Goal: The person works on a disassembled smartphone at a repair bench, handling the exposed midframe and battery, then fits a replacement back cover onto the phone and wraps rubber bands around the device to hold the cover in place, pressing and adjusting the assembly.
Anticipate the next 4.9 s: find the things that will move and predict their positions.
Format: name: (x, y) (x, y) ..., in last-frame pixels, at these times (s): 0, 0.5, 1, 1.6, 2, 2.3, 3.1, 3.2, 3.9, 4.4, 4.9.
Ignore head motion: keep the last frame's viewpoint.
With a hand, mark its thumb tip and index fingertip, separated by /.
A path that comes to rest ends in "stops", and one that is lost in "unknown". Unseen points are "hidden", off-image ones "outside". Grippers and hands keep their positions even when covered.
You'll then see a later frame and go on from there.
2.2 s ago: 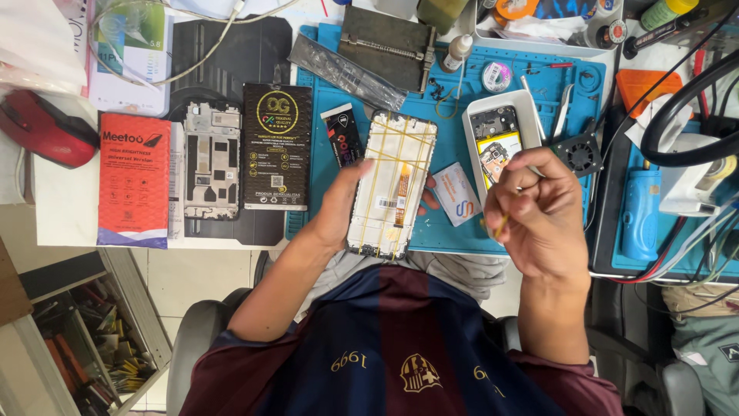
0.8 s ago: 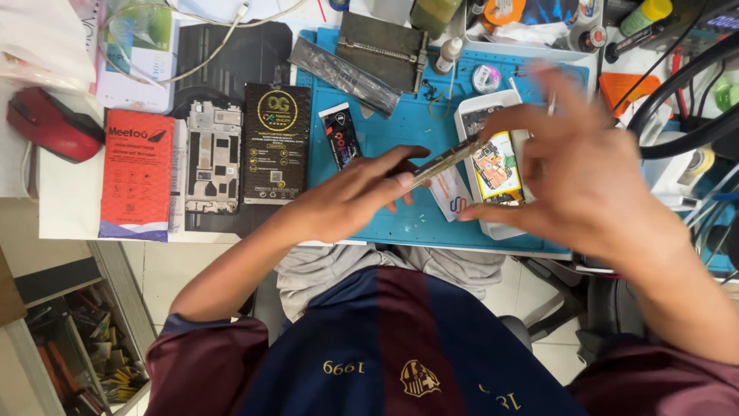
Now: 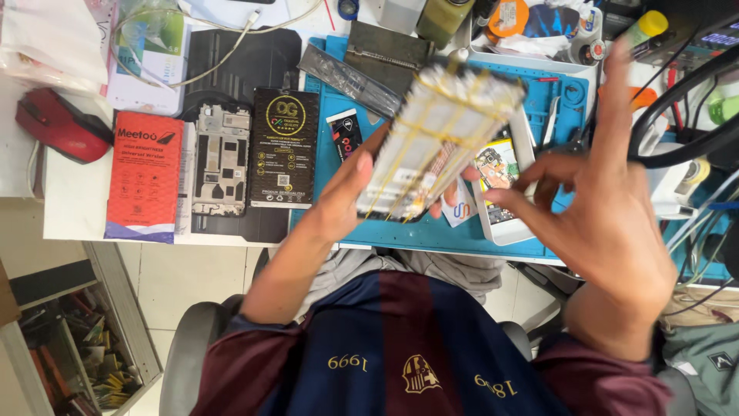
phone panel and frame assembly wrapped in rubber bands: (436, 141) (444, 144) (464, 216) (425, 195) (433, 191) (438, 194) (336, 174) (342, 174) (392, 181) (409, 182) (411, 189)
yellow rubber band: (491, 191) (552, 211) (538, 216) hidden hidden hidden hidden hidden hidden hidden hidden
yellow rubber band: hidden hidden hidden hidden hidden hidden hidden hidden (449, 116) (474, 125) (473, 143)
left hand: (361, 152)/(438, 130) (372, 166)/(467, 149) (436, 235)/(468, 181) (426, 184)/(410, 202) (420, 177)/(420, 201) (425, 188)/(434, 179) (319, 181)/(359, 136) (309, 162)/(377, 142) (354, 149)/(423, 160) (381, 160)/(433, 167) (392, 177)/(434, 163)
right hand: (498, 200)/(619, 75) (610, 204)/(603, 104) (527, 240)/(526, 172) (467, 175)/(447, 179) (461, 203)/(447, 171) (451, 213)/(454, 183) (407, 201)/(418, 173) (436, 147)/(440, 129) (453, 114)/(456, 104) (480, 130)/(474, 106) (486, 143)/(484, 117)

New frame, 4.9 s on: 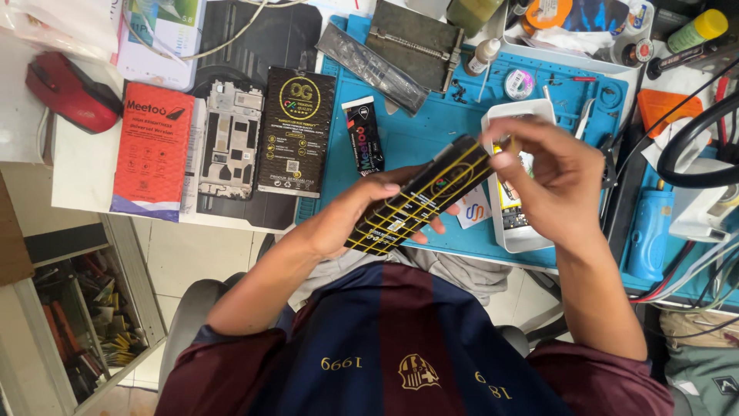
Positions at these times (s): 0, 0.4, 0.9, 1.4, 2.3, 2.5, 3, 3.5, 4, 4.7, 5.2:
phone panel and frame assembly wrapped in rubber bands: (420, 194) (441, 207) (451, 221) (422, 179) (347, 205) (387, 218) (460, 205) (426, 202) (412, 205) (416, 200) (425, 214)
yellow rubber band: (491, 150) (519, 228) (462, 227) (465, 195) (413, 285) (446, 293) (560, 228) (500, 189) (464, 195) hidden hidden
left hand: (401, 182)/(447, 167) (440, 247)/(427, 127) (452, 265)/(452, 133) (351, 194)/(431, 115) (322, 177)/(449, 153) (339, 192)/(471, 179) (437, 244)/(450, 158) (441, 245)/(418, 139) (432, 249)/(440, 160) (436, 239)/(440, 136) (438, 254)/(453, 160)
right hand: (505, 152)/(507, 124) (497, 260)/(570, 183) (472, 261)/(487, 176) (507, 192)/(581, 80) (466, 355)/(495, 366) (516, 340)/(594, 324) (499, 237)/(697, 193) (465, 211)/(495, 140) (440, 219)/(452, 146) (467, 172)/(454, 151) (471, 189)/(457, 173)

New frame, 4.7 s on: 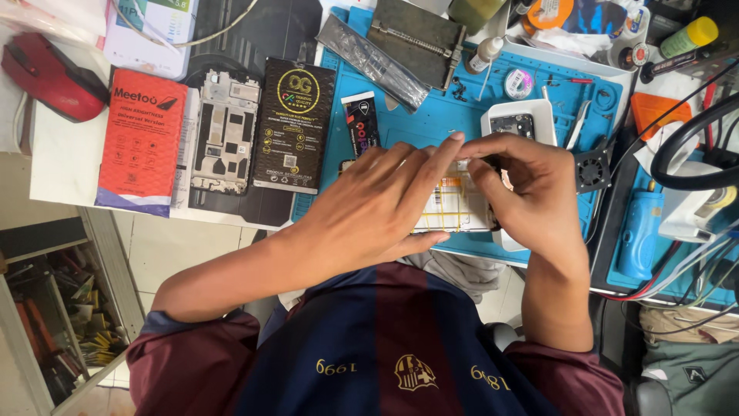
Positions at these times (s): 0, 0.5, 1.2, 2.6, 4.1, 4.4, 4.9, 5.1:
phone panel and frame assembly wrapped in rubber bands: (421, 199) (430, 213) (435, 221) (433, 221) (452, 212) (457, 204) (469, 210) (470, 214)
left hand: (441, 238)/(452, 134) (443, 254)/(463, 159) (445, 230)/(457, 163) (443, 184)/(460, 187) (475, 219)/(459, 205) (473, 222)/(466, 184) (468, 221)/(467, 200) (469, 219)/(475, 200)
right hand: (473, 171)/(460, 149) (476, 188)/(463, 172) (448, 267)/(456, 219) (451, 252)/(485, 179) (468, 217)/(484, 194) (475, 208)/(504, 181) (482, 209)/(519, 188) (481, 210)/(520, 191)

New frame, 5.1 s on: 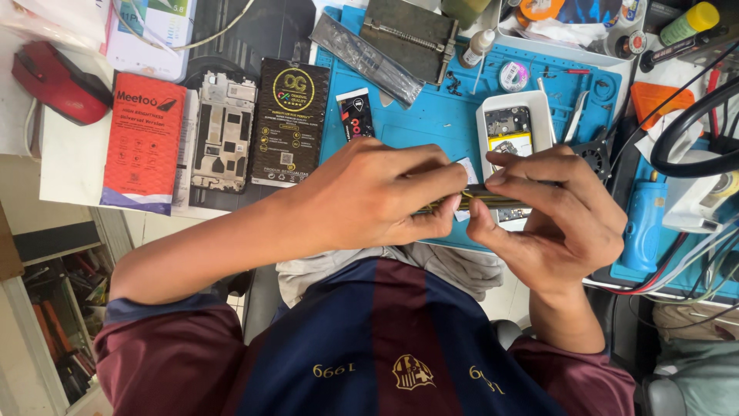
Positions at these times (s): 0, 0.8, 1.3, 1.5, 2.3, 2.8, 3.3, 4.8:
phone panel and frame assembly wrapped in rubber bands: (453, 200) (463, 189) (465, 187) (468, 172) (467, 147) (460, 153) (460, 148) (306, 111)
left hand: (452, 205)/(457, 185) (459, 200)/(461, 177) (468, 188)/(479, 166) (469, 202)/(486, 149) (442, 180)/(472, 116) (444, 185)/(467, 120) (452, 176)/(480, 115) (253, 96)/(337, 84)
right hand: (465, 196)/(501, 176) (473, 191)/(502, 168) (484, 179)/(501, 158) (500, 167)/(514, 153) (506, 133)/(515, 116) (499, 136)/(506, 121) (502, 131)/(509, 114) unknown

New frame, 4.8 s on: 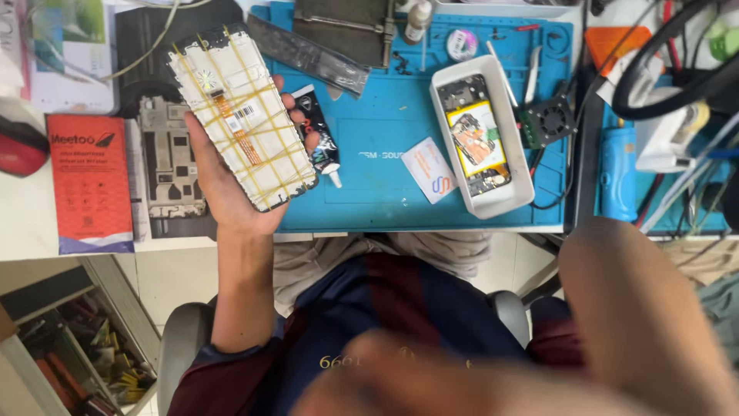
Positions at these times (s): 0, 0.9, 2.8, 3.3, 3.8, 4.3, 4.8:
phone panel and frame assembly wrapped in rubber bands: (244, 119) (251, 191) (193, 185) (272, 161) (312, 164) (337, 171) (343, 172)
yellow rubber band: hidden hidden hidden outside (351, 107) (395, 101) (407, 103)
left hand: (182, 114)/(271, 84) (193, 190)/(269, 147) (129, 179)/(213, 138) (210, 136)/(306, 130) (259, 132)/(348, 135) (290, 130)/(376, 140) (300, 132)/(379, 150)

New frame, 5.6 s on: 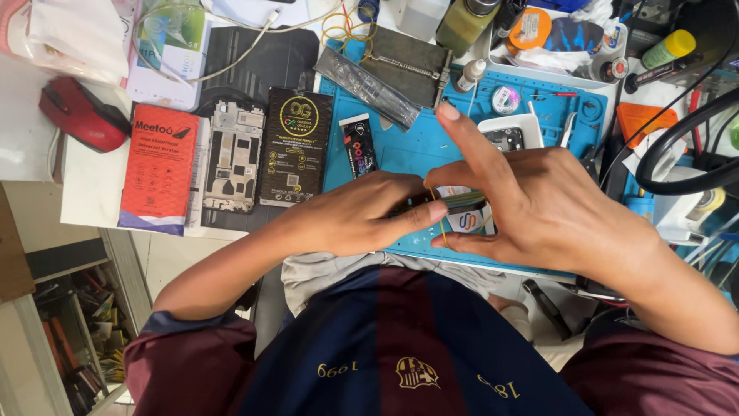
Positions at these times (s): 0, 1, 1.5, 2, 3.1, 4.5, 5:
phone panel and frame assembly wrapped in rubber bands: (418, 206) (424, 196) (408, 208) (397, 208) (403, 210) (425, 216) (415, 213)
yellow rubber band: (438, 214) (513, 196) (442, 204) hidden hidden hidden hidden
left hand: (437, 212)/(421, 216) (373, 189)/(457, 185) (427, 226)/(433, 172) (432, 249)/(426, 169) (440, 260)/(429, 162) (456, 267)/(473, 174) (442, 260)/(442, 166)
right hand: (443, 243)/(462, 109) (516, 204)/(610, 92) (438, 211)/(438, 191) (440, 262)/(444, 224) (449, 268)/(476, 173) (459, 269)/(499, 188) (460, 267)/(491, 195)

